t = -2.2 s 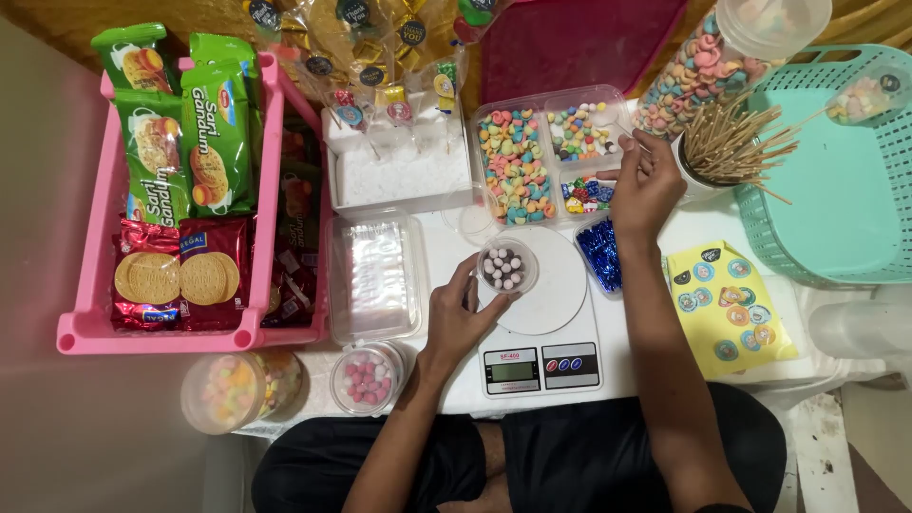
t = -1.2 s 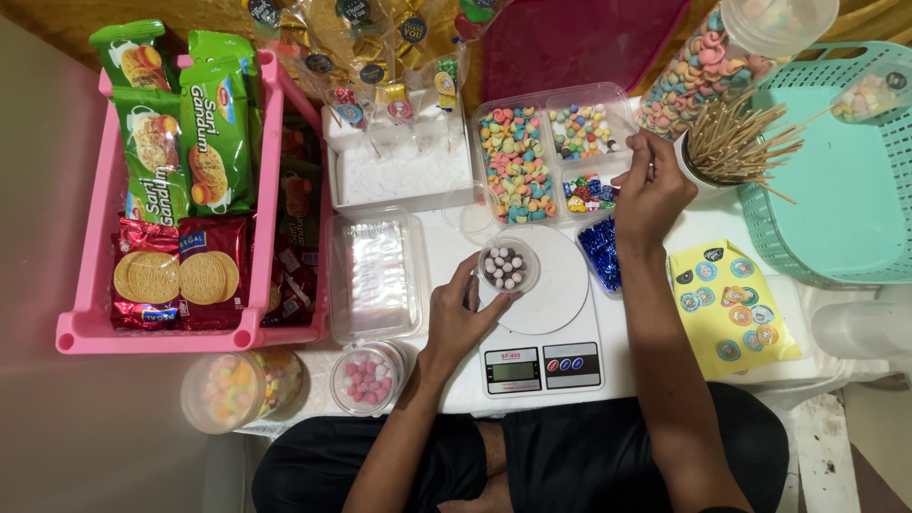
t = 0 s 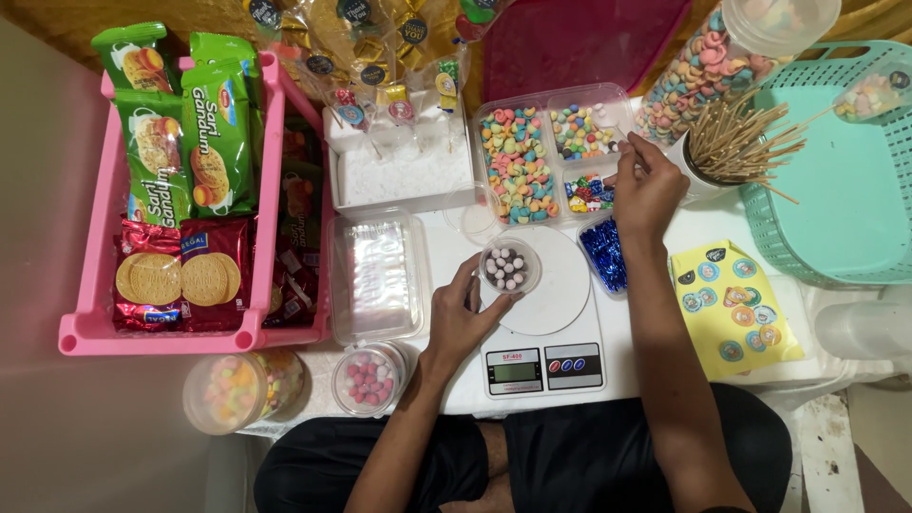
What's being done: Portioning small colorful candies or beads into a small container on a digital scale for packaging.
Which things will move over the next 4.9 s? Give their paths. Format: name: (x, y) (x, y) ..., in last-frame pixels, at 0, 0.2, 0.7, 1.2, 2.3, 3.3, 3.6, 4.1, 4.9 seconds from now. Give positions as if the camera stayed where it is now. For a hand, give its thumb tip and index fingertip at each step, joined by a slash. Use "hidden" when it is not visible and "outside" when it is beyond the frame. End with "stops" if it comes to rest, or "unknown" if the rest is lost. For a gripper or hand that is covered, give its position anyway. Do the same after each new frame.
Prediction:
clear plastic spoon: (614, 130) (616, 128) (618, 127) (622, 118) (563, 242) (607, 152) (604, 136) (596, 136) (616, 127)
right hand: (628, 151)/(626, 136) (634, 149)/(633, 132) (638, 148)/(638, 131) (644, 147)/(642, 130) (612, 243)/(592, 232) (656, 153)/(636, 144) (629, 158)/(618, 139) (622, 158)/(607, 140) (634, 139)/(628, 131)

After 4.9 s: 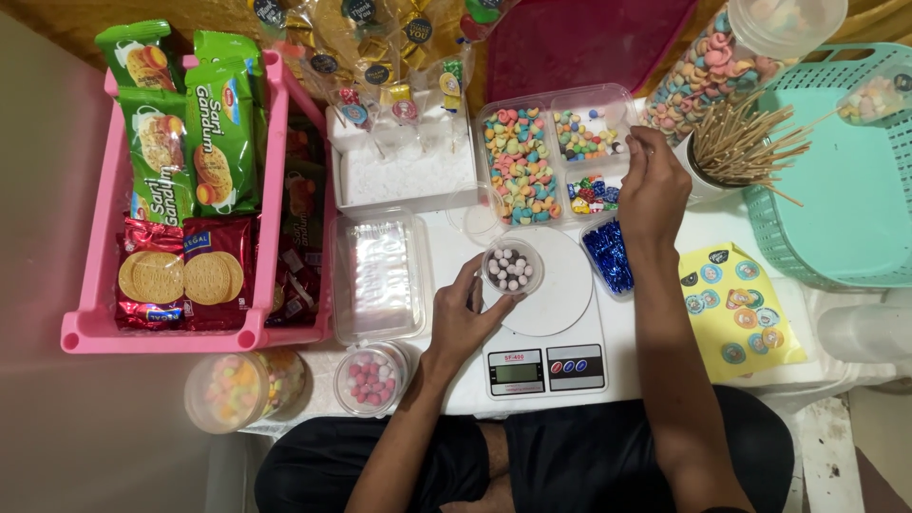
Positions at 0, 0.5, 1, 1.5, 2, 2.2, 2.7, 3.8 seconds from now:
clear plastic spoon: (621, 128) (618, 128) (616, 130) (617, 128) (613, 125) (611, 125) (571, 205) (632, 140)
right hand: (639, 140)/(633, 133) (635, 143)/(630, 138) (637, 155)/(634, 142) (643, 156)/(637, 143) (649, 155)/(642, 142) (656, 158)/(645, 142) (636, 210)/(626, 195) (656, 135)/(643, 132)

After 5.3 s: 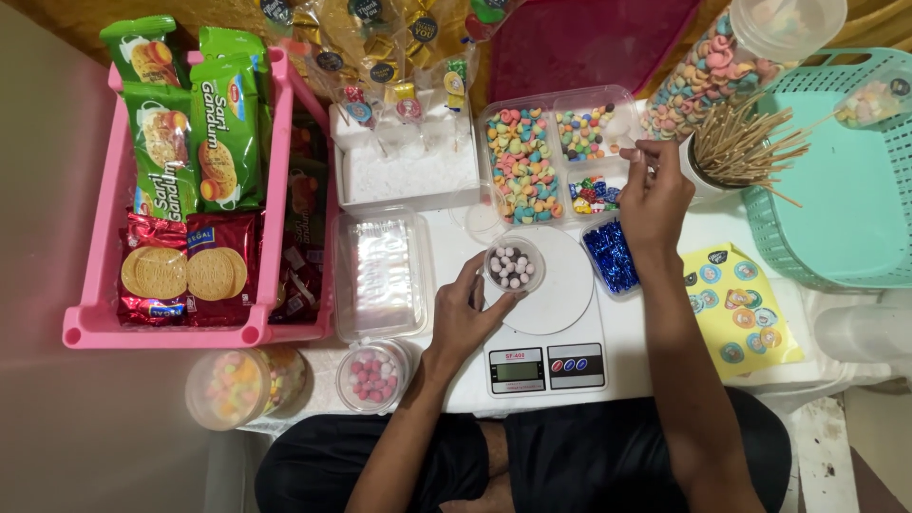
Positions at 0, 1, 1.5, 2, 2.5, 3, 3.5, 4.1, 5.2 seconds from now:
clear plastic spoon: (621, 143) (623, 138) (624, 141) (628, 136) (613, 138) (556, 236) (553, 248) (615, 158) (612, 134)
right hand: (640, 152)/(634, 147) (644, 160)/(642, 149) (641, 170)/(639, 153) (650, 165)/(652, 148) (658, 163)/(650, 147) (604, 224)/(585, 215) (599, 235)/(580, 225) (656, 168)/(644, 150) (655, 139)/(645, 123)

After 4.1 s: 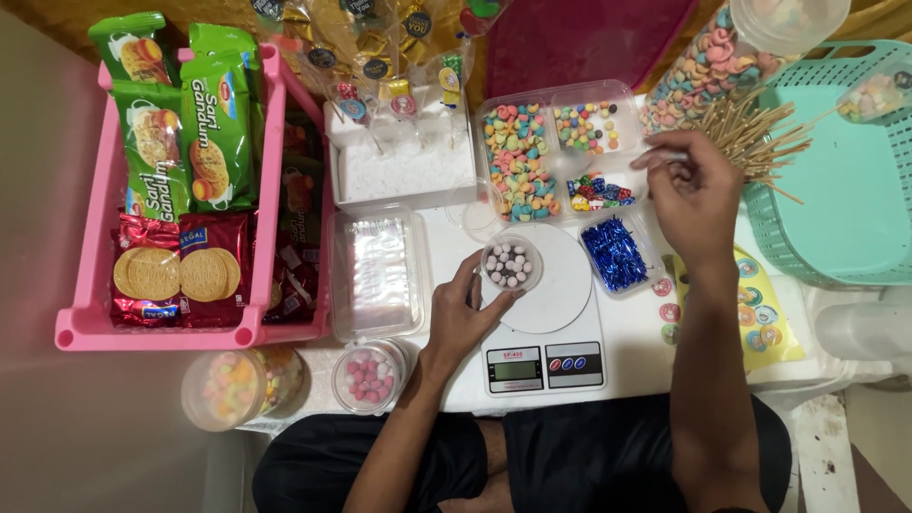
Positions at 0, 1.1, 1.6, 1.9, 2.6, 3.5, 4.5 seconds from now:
clear plastic spoon: (616, 154) (612, 130) (606, 139) (602, 145) (611, 144) (602, 143) (607, 134)
right hand: (657, 164)/(645, 145) (657, 134)/(646, 118) (639, 148)/(642, 121) (637, 151)/(652, 121) (653, 147)/(661, 120) (637, 142)/(634, 127) (641, 127)/(620, 133)

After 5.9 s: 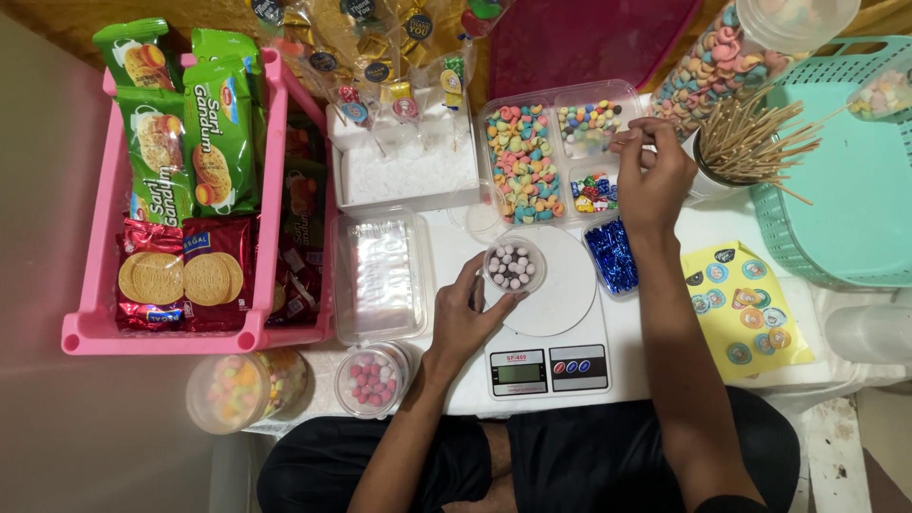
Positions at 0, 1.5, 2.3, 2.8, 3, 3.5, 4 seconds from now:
right hand: (637, 130)/(629, 131) (661, 133)/(649, 131) (638, 143)/(638, 142) (613, 147)/(612, 146) (607, 151)/(610, 145) (616, 152)/(610, 141) (631, 150)/(622, 136)

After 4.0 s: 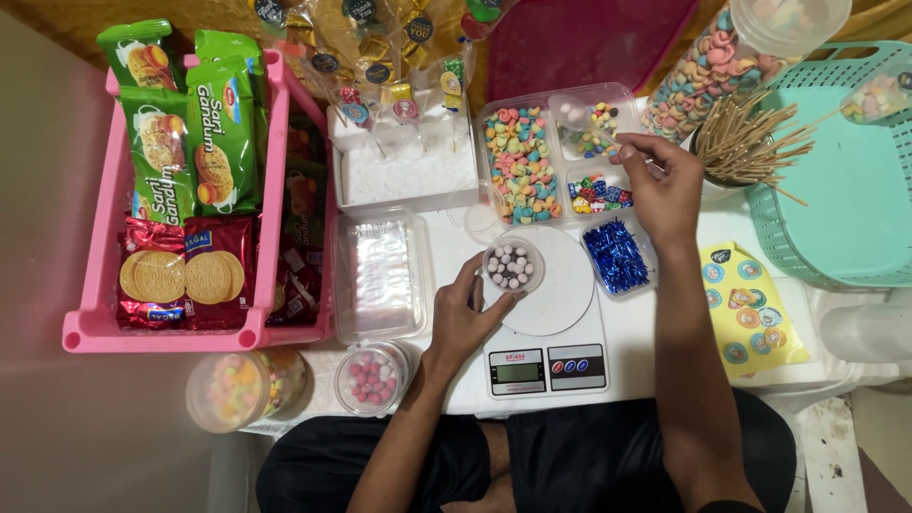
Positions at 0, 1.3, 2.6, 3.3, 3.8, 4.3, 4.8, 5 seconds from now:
clear plastic spoon: (594, 130) (563, 225) (601, 146) stops
right hand: (628, 151)/(618, 137) (606, 224)/(600, 202) (637, 137)/(620, 135) (641, 134)/(619, 139) (639, 135)/(616, 141) (652, 138)/(629, 139) (650, 145)/(634, 143) (635, 153)/(621, 146)

